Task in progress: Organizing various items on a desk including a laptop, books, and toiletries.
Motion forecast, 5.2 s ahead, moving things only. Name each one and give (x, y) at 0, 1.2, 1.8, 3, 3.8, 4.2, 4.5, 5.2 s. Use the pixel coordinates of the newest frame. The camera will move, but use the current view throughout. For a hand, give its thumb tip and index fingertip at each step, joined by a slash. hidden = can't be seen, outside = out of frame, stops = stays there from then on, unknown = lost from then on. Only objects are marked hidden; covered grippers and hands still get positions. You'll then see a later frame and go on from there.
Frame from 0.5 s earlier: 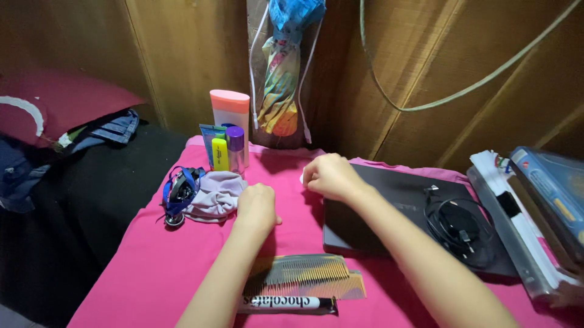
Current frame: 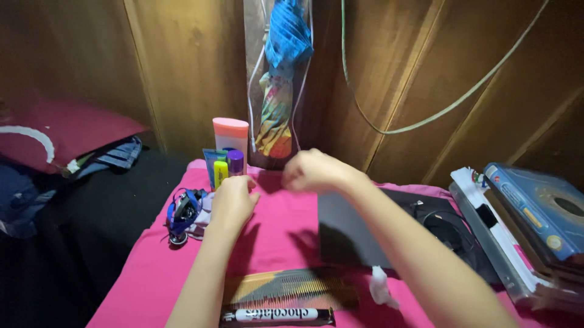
Vaseline lotion bottle with pink cap: (232, 144) (238, 142) (283, 169) (298, 165) (304, 157) stops
yellow highlighter: (221, 174) hidden hidden hidden (207, 171) (255, 184) (290, 191) (289, 182)
blue cosmetic tube: (211, 164) (211, 164) (211, 164) (211, 164) (198, 156) (250, 160) (288, 170) (293, 181)
small bottle with purple cap: (236, 166) (236, 166) (236, 166) (236, 166) (253, 183) (263, 194) (303, 197) (303, 191)
left hand: (259, 199)/(253, 188) (232, 172)/(225, 156) (237, 176)/(226, 154) (238, 175)/(227, 152) (210, 173)/(203, 160) (251, 172)/(248, 165) (290, 184)/(284, 173) (284, 169)/(280, 161)
right hand: (292, 191)/(289, 186) (243, 125)/(245, 109) (291, 140)/(290, 130) (306, 143)/(308, 125) (212, 155)/(209, 151) (262, 160)/(262, 159) (301, 166)/(301, 165) (297, 164)/(300, 164)

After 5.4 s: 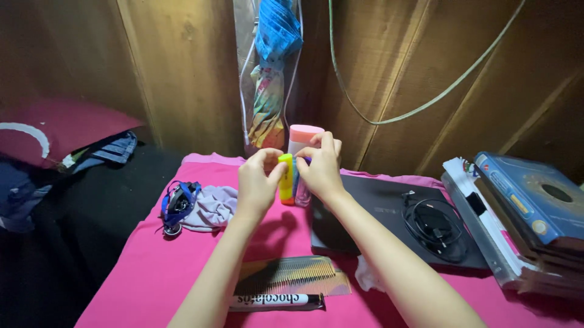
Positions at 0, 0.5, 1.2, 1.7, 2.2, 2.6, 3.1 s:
yellow highlighter: (286, 177) (298, 190) (308, 193) stops
small bottle with purple cap: (302, 183) (312, 164) stops
left hand: (285, 162)/(280, 154) (297, 175)/(293, 167) (288, 193)/(276, 182) (287, 195)/(282, 181) (285, 191)/(281, 183) (288, 187)/(283, 176) (285, 186)/(277, 174)
right hand: (298, 159)/(298, 158) (301, 178)/(300, 164) (313, 180)/(314, 171) (310, 190)/(316, 168) (310, 192)/(315, 171) (310, 190)/(314, 169) (306, 189)/(314, 167)

